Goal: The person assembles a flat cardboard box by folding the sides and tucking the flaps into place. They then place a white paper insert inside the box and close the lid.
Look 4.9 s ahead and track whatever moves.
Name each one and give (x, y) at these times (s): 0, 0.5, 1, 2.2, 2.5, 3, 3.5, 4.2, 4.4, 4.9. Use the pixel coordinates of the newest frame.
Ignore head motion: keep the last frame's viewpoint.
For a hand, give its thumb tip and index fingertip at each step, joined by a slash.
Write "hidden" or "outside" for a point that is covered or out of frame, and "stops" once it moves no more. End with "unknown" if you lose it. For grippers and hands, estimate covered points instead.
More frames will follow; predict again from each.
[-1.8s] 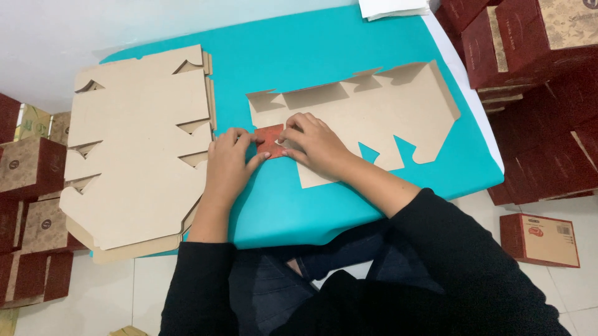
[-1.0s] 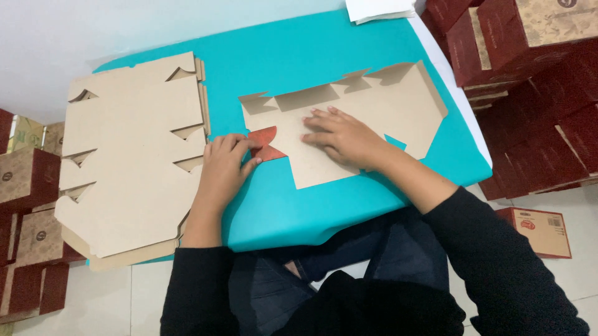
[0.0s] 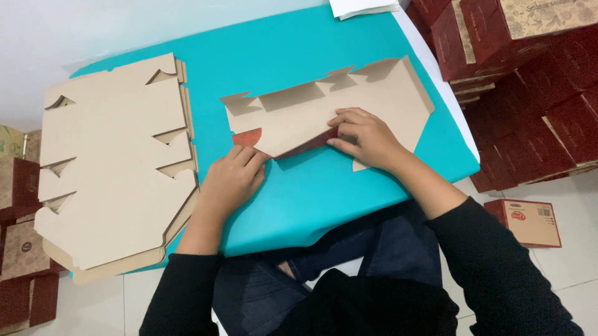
left hand: (260, 164)/(262, 161) (284, 176)/(281, 150) (285, 173)/(277, 155) (296, 170)/(281, 153) (345, 166)/(326, 142) (330, 148)/(328, 133) (329, 140)/(324, 134) (341, 136)/(326, 132) (341, 136)/(330, 130) (339, 135)/(332, 130)
right hand: (330, 142)/(335, 142) (328, 133)/(338, 135) (319, 141)/(312, 137) (346, 141)/(339, 132) (347, 146)/(336, 138) (373, 135)/(360, 125) (372, 173)/(369, 123) (359, 124)/(371, 113) (353, 132)/(348, 127) (379, 134)/(370, 130)

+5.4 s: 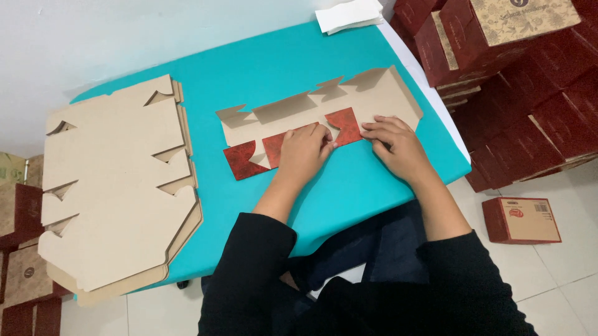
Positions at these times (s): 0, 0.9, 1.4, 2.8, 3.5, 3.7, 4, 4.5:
red and tan cardboard box: (320, 118) (298, 121) stops
left hand: (333, 146)/(327, 140) (325, 144)/(313, 130) (332, 141)/(332, 141) (366, 163)/(358, 143) (374, 166)/(363, 139) (375, 168)/(363, 141) (371, 166)/(364, 141) (248, 97)/(253, 89)
right hand: (372, 140)/(362, 136) (398, 146)/(387, 124) (389, 153)/(392, 114) (386, 135)/(389, 125) (371, 152)/(370, 133) (372, 153)/(379, 129) (370, 154)/(380, 127) (372, 155)/(388, 121)

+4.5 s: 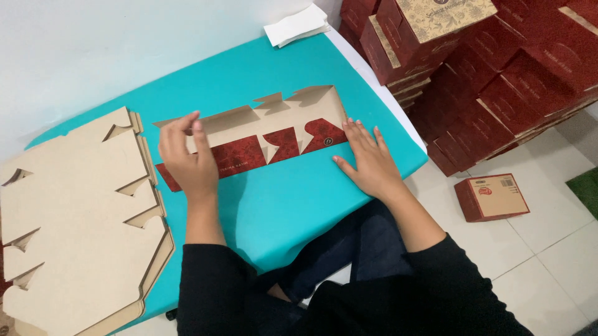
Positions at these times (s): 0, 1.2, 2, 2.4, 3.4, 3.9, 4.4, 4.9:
red and tan cardboard box: (254, 133) (255, 137) (248, 131) (247, 131) (260, 126) (250, 120) stops
left hand: (195, 123)/(199, 114) (141, 187)/(98, 177) (187, 184)/(179, 178) (191, 182)/(182, 183) (217, 154)/(208, 155) (219, 151)/(209, 145) (213, 147)/(216, 143) (223, 153)/(217, 149)
right hand: (333, 159)/(343, 124) (333, 161)/(342, 128) (330, 114)/(323, 100) (251, 143)/(234, 128) (238, 149)/(236, 144) (236, 136)/(232, 132) (245, 132)/(242, 131) (242, 135)/(238, 136)

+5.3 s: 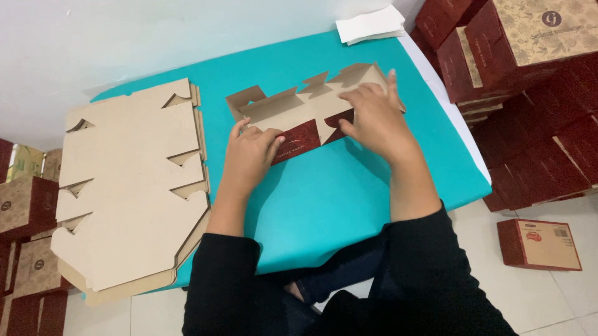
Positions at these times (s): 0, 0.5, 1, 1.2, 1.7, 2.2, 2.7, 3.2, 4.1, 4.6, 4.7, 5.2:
red and tan cardboard box: (316, 112) (309, 105) (304, 103) (301, 104) (296, 103) (293, 104) (288, 106) (282, 109) (290, 108) stops
left hand: (280, 138)/(278, 136) (276, 135)/(276, 134) (279, 137)/(278, 136) (280, 139)/(280, 136) (280, 138)/(280, 135) (281, 137)/(279, 135) (285, 136)/(278, 134) (285, 135)/(276, 136) (287, 135)/(285, 139) (287, 135)/(286, 139) (288, 136)/(285, 139) (292, 135)/(286, 135)
right hand: (341, 123)/(341, 98) (313, 106)/(321, 120) (294, 117)/(299, 124) (297, 117)/(300, 121) (304, 122)/(296, 123) (303, 124)/(294, 125) (298, 129)/(290, 128) (298, 134)/(291, 133) (325, 131)/(301, 132) (322, 134)/(298, 133) (321, 134)/(298, 134) (298, 135)/(290, 131)

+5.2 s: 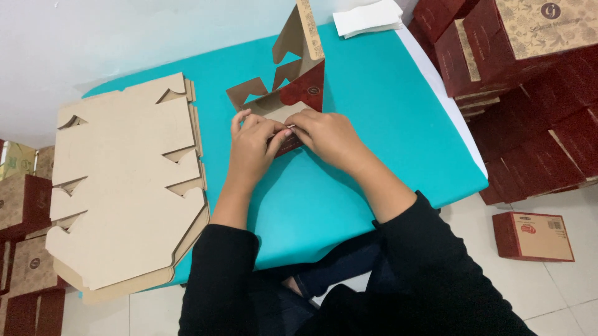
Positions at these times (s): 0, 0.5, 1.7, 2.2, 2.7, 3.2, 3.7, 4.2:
red and tan cardboard box: (284, 101) (285, 96) (283, 92) (279, 94) (283, 92) (276, 93) stops
left hand: (289, 130)/(283, 130) (246, 114)/(243, 105) (278, 127)/(273, 123) (276, 128)/(276, 123) (286, 129)/(289, 121) (277, 127)/(274, 121) (269, 124)/(269, 120) (269, 122)/(268, 118)
right hand: (295, 130)/(287, 126) (290, 126)/(295, 108) (309, 118)/(312, 109) (312, 114)/(314, 105) (304, 117)/(302, 109) (307, 118)/(296, 110) (303, 123)/(290, 115) (298, 129)/(296, 122)

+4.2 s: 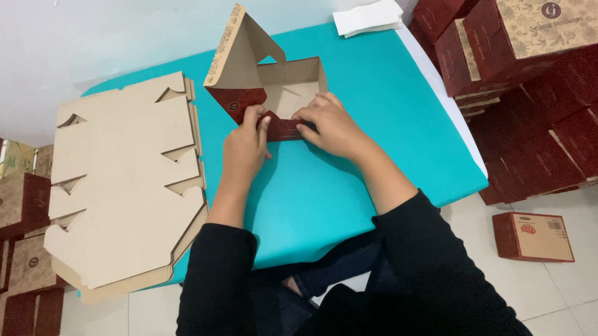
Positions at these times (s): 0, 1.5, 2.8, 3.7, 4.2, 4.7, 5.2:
red and tan cardboard box: (272, 93) (276, 90) (286, 92) (289, 111) stops
left hand: (269, 121)/(268, 117) (279, 125)/(280, 126) (280, 126)/(289, 111) (239, 118)/(245, 109) (273, 111)/(238, 85) (268, 118)/(247, 91) (271, 116)/(250, 90)
right hand: (297, 128)/(296, 122) (297, 124)/(301, 125) (302, 125)/(307, 128) (333, 82)/(325, 84) (334, 68)/(322, 66) (393, 18)/(405, 15) (400, 10)/(404, 8)

